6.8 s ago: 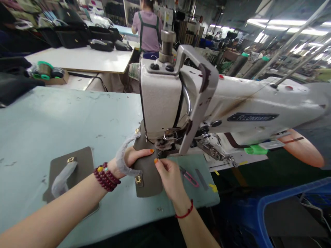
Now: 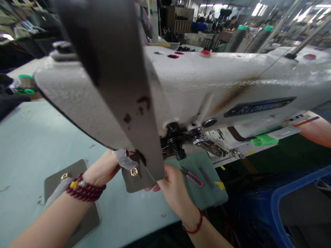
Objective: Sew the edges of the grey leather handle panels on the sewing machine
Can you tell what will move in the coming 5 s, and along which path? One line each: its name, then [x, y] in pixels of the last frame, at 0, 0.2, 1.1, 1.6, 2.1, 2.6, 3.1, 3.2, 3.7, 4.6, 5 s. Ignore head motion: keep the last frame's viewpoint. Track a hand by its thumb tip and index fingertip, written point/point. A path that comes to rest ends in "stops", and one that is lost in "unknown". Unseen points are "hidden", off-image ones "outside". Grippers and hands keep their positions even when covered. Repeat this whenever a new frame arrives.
grey leather panel with wrapped handle: [136, 172] [128, 172] [136, 168] [134, 168] [135, 168] [135, 162] [130, 160] [129, 159] [126, 158] [126, 172] [126, 169]
left hand: [135, 152]/[136, 145] [124, 172]/[126, 161] [149, 179]/[144, 201] [149, 177]/[151, 193] [149, 179]/[155, 191] [148, 172]/[152, 185] [146, 164]/[146, 177] [146, 163]/[144, 177] [144, 157]/[139, 174] [156, 163]/[158, 160] [119, 187]/[121, 171]
right hand: [151, 169]/[150, 177] [152, 174]/[151, 184] [157, 166]/[154, 193] [153, 175]/[156, 190] [154, 178]/[157, 195] [151, 170]/[154, 188] [150, 160]/[150, 176] [150, 158]/[150, 175] [151, 161]/[147, 172] [161, 167]/[161, 179] [153, 162]/[154, 177]

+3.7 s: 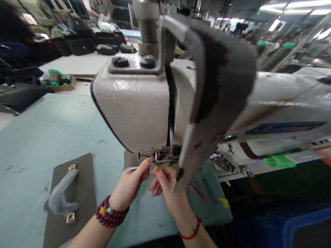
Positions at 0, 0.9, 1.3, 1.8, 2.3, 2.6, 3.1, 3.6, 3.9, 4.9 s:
grey leather panel with wrapped handle: [133, 158] [131, 173] [131, 169] [114, 176] [113, 178] [121, 179] [126, 183] [133, 178] stops
left hand: [150, 160]/[143, 177] [161, 168]/[163, 165] [122, 187]/[125, 171] [143, 180]/[149, 160] [148, 177]/[150, 158] [144, 174]/[142, 166] [143, 176]/[145, 163] [136, 188]/[139, 166] [135, 208]/[139, 195] [151, 184]/[154, 189]
right hand: [157, 165]/[151, 176] [166, 173]/[164, 186] [159, 167]/[158, 183] [158, 166]/[157, 179] [160, 163]/[161, 180] [168, 178]/[154, 183] [169, 182]/[158, 177] [169, 178]/[159, 179] [166, 179]/[157, 183] [160, 178]/[157, 176]

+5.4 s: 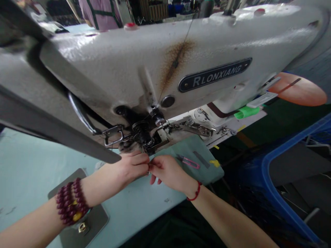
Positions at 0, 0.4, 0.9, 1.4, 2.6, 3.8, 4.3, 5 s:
grey leather panel with wrapped handle: [119, 169] [114, 169] [121, 169] [112, 175] [105, 178] [119, 175] [121, 173] [119, 174]
left hand: [142, 170]/[144, 179] [137, 173]/[141, 178] [121, 190]/[127, 190] [126, 171]/[131, 182] [136, 175]/[141, 171] [134, 176]/[139, 165] [134, 179]/[136, 164] [140, 172]/[143, 184]
right hand: [148, 167]/[148, 175] [149, 164]/[149, 172] [148, 171]/[150, 160] [143, 169]/[142, 174] [130, 168]/[128, 169] [152, 168]/[155, 164] [146, 167]/[149, 171] [142, 164]/[150, 170]

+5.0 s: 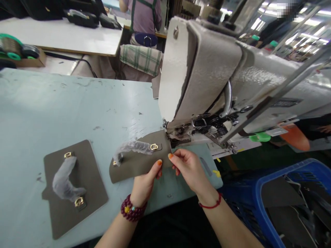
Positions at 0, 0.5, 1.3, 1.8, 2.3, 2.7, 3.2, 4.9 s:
grey leather panel with wrapped handle: [140, 158] [141, 159] [142, 159] [142, 159] [145, 160] [145, 156] [135, 158] [131, 149]
left hand: [159, 162]/[158, 174] [161, 161]/[160, 166] [163, 159]/[164, 162] [162, 159]/[159, 155] unknown
right hand: [168, 155]/[173, 163] [169, 156]/[172, 162] [168, 155]/[172, 162] [177, 157]/[172, 158] [169, 159]/[167, 166] [168, 154]/[170, 166] [168, 153]/[168, 166] [168, 141]/[166, 158]

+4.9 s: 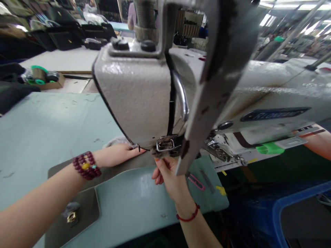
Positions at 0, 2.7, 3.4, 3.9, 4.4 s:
grey leather panel with wrapped handle: [115, 165] [127, 194] [130, 201] [154, 204] [152, 207]
left hand: [142, 144]/[138, 147] [146, 180]/[149, 179] unknown
right hand: [156, 155]/[155, 174] [163, 165]/[157, 169] [151, 162]/[154, 177] [156, 161]/[161, 174] [159, 181]/[164, 197]

